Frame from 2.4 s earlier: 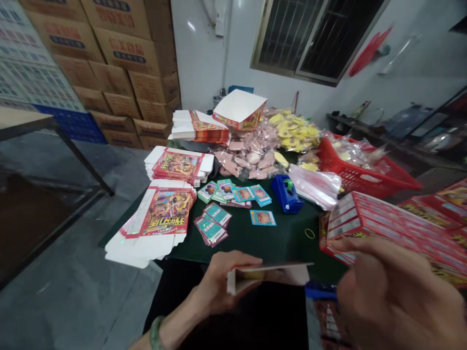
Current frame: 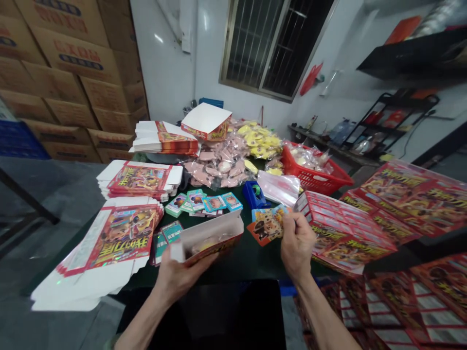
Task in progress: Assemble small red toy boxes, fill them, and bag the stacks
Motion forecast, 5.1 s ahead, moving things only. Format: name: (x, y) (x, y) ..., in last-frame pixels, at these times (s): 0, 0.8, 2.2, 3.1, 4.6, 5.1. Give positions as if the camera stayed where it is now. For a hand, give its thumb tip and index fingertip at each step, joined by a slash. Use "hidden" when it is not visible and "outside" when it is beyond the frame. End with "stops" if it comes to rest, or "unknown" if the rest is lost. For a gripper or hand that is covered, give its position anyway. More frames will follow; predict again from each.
small red toy box: (208, 239) (223, 235) (226, 235) (232, 243) (223, 234) (222, 234)
bunch of picture cards: (269, 225) (225, 225) hidden hidden hidden hidden
left hand: (215, 250)/(206, 240) (225, 249)/(227, 239) (218, 242)/(213, 226) (210, 238)/(220, 234) (223, 240)/(220, 231) (223, 241)/(219, 231)
right hand: (287, 214)/(282, 225) (242, 223)/(241, 223) (243, 238)/(248, 222) (255, 251)/(252, 238) (268, 194)/(269, 197) (269, 194)/(269, 194)

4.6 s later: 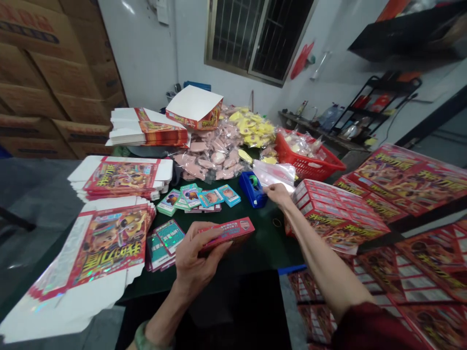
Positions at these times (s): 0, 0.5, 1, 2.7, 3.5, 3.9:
small red toy box: (226, 234) (224, 234) (225, 235) (234, 236) (419, 186) (409, 199)
left hand: (226, 240)/(222, 232) (226, 241)/(222, 232) (224, 237)/(221, 231) (220, 244)/(235, 227) (392, 190)/(401, 161) (391, 193)/(406, 174)
right hand: (265, 184)/(266, 187) (267, 184)/(266, 185) (264, 197)/(265, 197) (331, 261)/(331, 246) (364, 232)/(370, 216) (386, 240)/(378, 230)

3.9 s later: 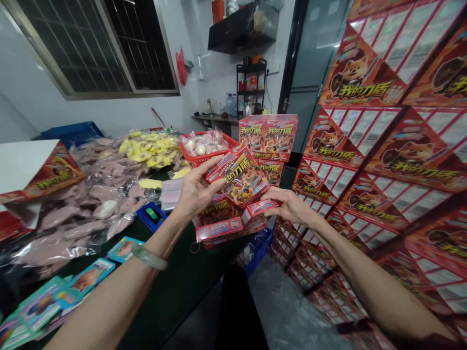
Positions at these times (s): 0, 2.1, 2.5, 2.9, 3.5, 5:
left hand: (226, 179)/(225, 157) outside unknown

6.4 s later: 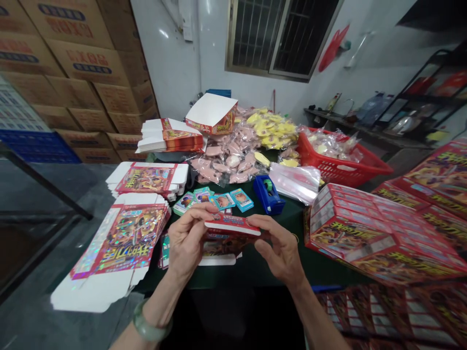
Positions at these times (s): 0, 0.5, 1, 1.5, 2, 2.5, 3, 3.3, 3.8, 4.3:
small red toy box: (228, 236) (227, 241) (229, 246) (225, 242) (225, 247) (228, 245) (224, 245) stops
left hand: (208, 222)/(211, 224) (219, 230)/(220, 228) (216, 234)/(219, 230) (212, 231)/(212, 231) (210, 242)/(214, 242) (222, 248)/(217, 237) (217, 243)/(206, 224) stops
right hand: (253, 239)/(247, 226) (253, 238)/(251, 229) (255, 236)/(253, 231) (248, 231)/(245, 231) (250, 238)/(245, 241) (253, 248)/(253, 230) (278, 190)/(279, 192) (280, 190)/(281, 191) (282, 201)/(282, 201) (243, 243)/(255, 220)

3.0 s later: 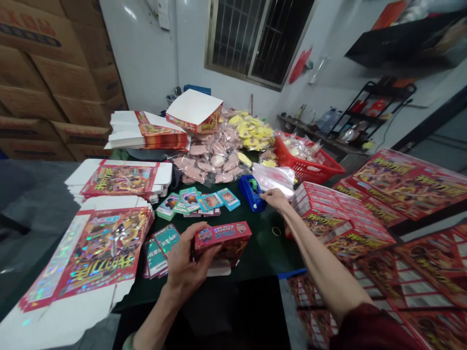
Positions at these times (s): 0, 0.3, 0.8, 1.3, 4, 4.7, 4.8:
small red toy box: (223, 243) (221, 243) (222, 241) (221, 241) (177, 256) (191, 268) (197, 268)
pale toy in clear bag: hidden hidden hidden hidden (234, 150) (236, 200) (257, 225)
left hand: (215, 242)/(204, 224) (214, 242)/(203, 226) (213, 239)/(207, 227) (215, 240)/(205, 225) (178, 263)/(171, 256) (199, 271)/(192, 249) (202, 274)/(197, 250)
right hand: (262, 190)/(263, 191) (264, 189)/(264, 190) (266, 199)/(266, 199) (245, 239)/(253, 217) (243, 149)/(241, 152) (252, 202)/(240, 188) (260, 218)/(242, 220)

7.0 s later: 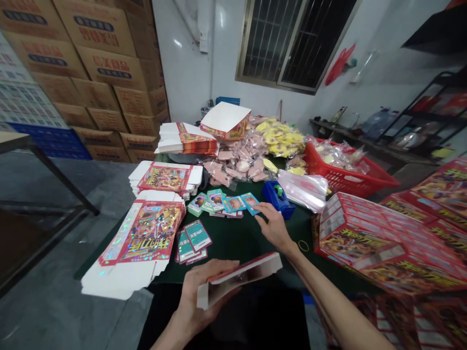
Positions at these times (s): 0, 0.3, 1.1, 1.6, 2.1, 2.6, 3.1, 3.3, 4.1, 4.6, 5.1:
small red toy box: (239, 277) (242, 282) (241, 296) (241, 318) (239, 314) (220, 295) (237, 266) (245, 268) (249, 252) (247, 235) (252, 241)
bunch of picture cards: (251, 203) (233, 204) (230, 209) (200, 231) (195, 229) (193, 229) (249, 245) (261, 245) (254, 230) (251, 225) hidden
left hand: (236, 292)/(240, 274) (236, 297)/(239, 274) (233, 323)/(233, 284) outside/(225, 305) (227, 348)/(225, 303) (222, 317)/(214, 289) (237, 281)/(228, 261) (246, 279)/(236, 259) (253, 265)/(245, 252) (244, 242)/(214, 213) (229, 229)/(237, 225)
right hand: (257, 214)/(253, 210) (225, 207)/(234, 204) (230, 209)/(225, 204) (202, 250)/(198, 240) (201, 240)/(202, 242) (195, 233)/(200, 235) (277, 242)/(269, 238) (285, 245)/(271, 239) (248, 271)/(248, 254) (258, 234)/(272, 214) (277, 231)/(276, 221)

